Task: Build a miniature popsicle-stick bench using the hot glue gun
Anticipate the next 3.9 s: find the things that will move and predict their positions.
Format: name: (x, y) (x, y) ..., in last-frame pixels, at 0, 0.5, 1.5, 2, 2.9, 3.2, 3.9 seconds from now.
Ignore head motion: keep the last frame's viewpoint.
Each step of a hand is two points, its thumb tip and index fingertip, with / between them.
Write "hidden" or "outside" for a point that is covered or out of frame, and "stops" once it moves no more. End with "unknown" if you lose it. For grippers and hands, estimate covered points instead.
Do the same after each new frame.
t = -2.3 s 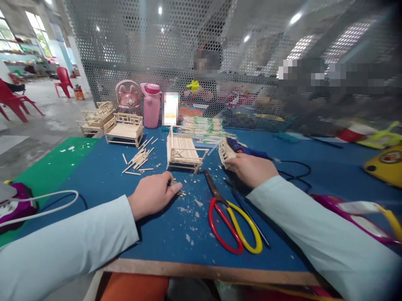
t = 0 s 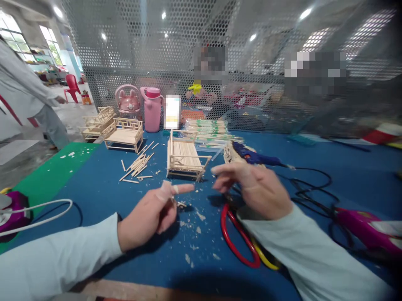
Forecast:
left hand: (170, 179)/(187, 207) (157, 158)/(158, 155) (160, 176)/(163, 170) (175, 183)/(172, 190) (182, 189)/(177, 199) (170, 173)/(163, 185) (169, 175)/(168, 158)
right hand: (230, 167)/(205, 183) (197, 192)/(196, 195) (174, 189)/(173, 191) (178, 183)/(175, 186) (186, 189)/(185, 193) (202, 179)/(200, 184) (202, 166)/(196, 167)

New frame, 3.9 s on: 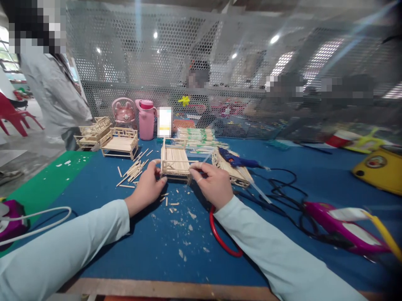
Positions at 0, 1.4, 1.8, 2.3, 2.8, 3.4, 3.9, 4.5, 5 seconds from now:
left hand: (163, 179)/(162, 163) (159, 181)/(157, 166) (156, 181)/(152, 164) (183, 177)/(181, 178) (161, 190)/(160, 195) (150, 194)/(155, 195) (153, 200)/(156, 199) (164, 208)/(160, 200) (158, 196)/(163, 191)
right hand: (192, 169)/(187, 171) (184, 176)/(193, 167) (184, 176)/(186, 174) (185, 176)/(184, 175) (187, 175)/(184, 172) (196, 172)/(202, 161) (177, 196)/(170, 196) (178, 202)/(175, 204) (175, 199)/(174, 204)

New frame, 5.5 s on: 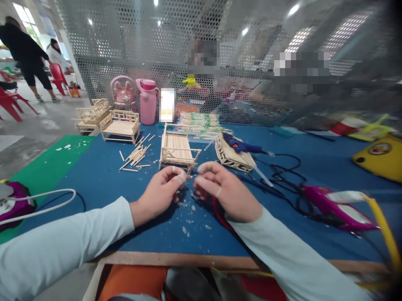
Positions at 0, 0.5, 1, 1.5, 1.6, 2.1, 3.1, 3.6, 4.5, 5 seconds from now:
red and yellow scissors: (219, 211) (238, 195) (214, 205) (206, 200) (206, 200) (205, 199) (206, 208) (208, 209) (218, 201) (205, 202)
short wooden stick piece: (188, 176) (183, 176) (184, 182) (184, 185) (185, 185) hidden hidden hidden (193, 189) (193, 195)
left hand: (189, 175)/(187, 180) (188, 180)/(185, 177) (191, 181)/(186, 192) (193, 184)/(187, 188) (194, 185)/(188, 188) (193, 186)/(187, 191) (193, 186)/(191, 193) (188, 190)/(196, 202) (192, 189)/(194, 197) (188, 195)/(192, 202)
right hand: (197, 179)/(202, 174) (231, 196)/(234, 178) (200, 211)/(200, 199) (195, 210)/(196, 188) (194, 210)/(195, 189) (193, 212)/(195, 187) (194, 214)/(194, 195) (196, 216)/(198, 196) (204, 204)/(205, 190) (189, 215)/(199, 189)

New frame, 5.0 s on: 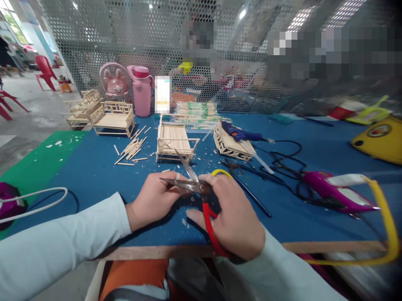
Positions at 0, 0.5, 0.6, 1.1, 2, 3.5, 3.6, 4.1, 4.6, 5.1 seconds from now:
red and yellow scissors: (205, 193) (205, 200) (209, 205) (215, 190) (219, 182) (218, 206) (220, 209) (217, 172) (220, 171) (222, 170)
short wooden stick piece: (192, 186) (191, 193) (191, 194) (192, 194) (192, 186) (191, 191) (193, 190) (188, 182) (183, 176) (180, 174)
left hand: (187, 187)/(191, 194) (182, 190)/(187, 200) (189, 192)/(189, 201) (194, 199)/(187, 203) (196, 188)/(189, 205) (191, 189)/(191, 204) (192, 189)/(191, 205) (188, 199)/(175, 206) (181, 176)/(173, 187) (166, 162)/(167, 160)
right hand: (188, 206)/(197, 180) (190, 210)/(194, 187) (193, 208)/(194, 191) (195, 191)/(195, 181) (195, 185)/(200, 172) (196, 216)/(198, 201) (204, 210)/(206, 201) (223, 182)/(223, 180) (186, 172)/(186, 178) (183, 174)/(183, 177)

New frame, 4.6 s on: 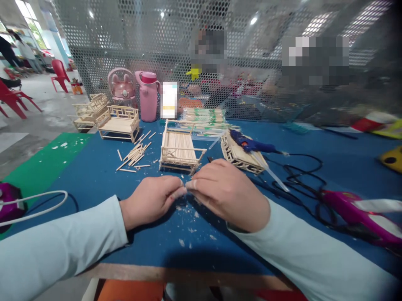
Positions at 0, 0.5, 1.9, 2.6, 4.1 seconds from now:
left hand: (184, 188)/(175, 199) (169, 171)/(170, 168) (161, 189)/(167, 184) (158, 188)/(168, 185) (180, 192)/(174, 204)
right hand: (189, 185)/(190, 190) (187, 185)/(186, 188) (175, 191)/(169, 185) (176, 189)/(176, 188) (183, 184)/(186, 189)

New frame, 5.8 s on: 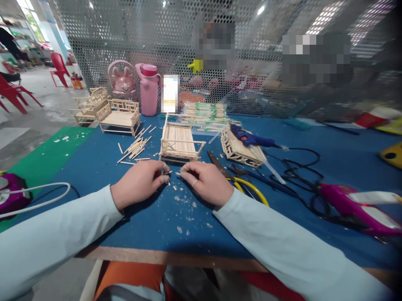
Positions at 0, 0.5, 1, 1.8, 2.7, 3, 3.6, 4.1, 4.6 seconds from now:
red and yellow scissors: (229, 178) (229, 178) (229, 178) (228, 180) (214, 199) (211, 199) (214, 201) (213, 201) hidden
short wooden stick piece: (167, 173) (188, 161) (190, 165) (191, 174) (190, 175) (190, 178) (192, 180) (192, 178) (193, 176)
left hand: (168, 176)/(169, 176) (190, 163)/(190, 165) (200, 164)/(189, 177) (197, 177)/(188, 185) (192, 177)/(188, 184) (194, 177)/(191, 184) (195, 180)/(192, 192) (191, 182)/(192, 196) (198, 176)/(192, 189)
right hand: (182, 171)/(183, 176) (189, 163)/(188, 167) (193, 166)/(190, 166) (233, 190)/(230, 175) (195, 210)/(199, 190) (189, 216)/(194, 187) (191, 228)/(192, 184) (191, 212)/(193, 189) unknown

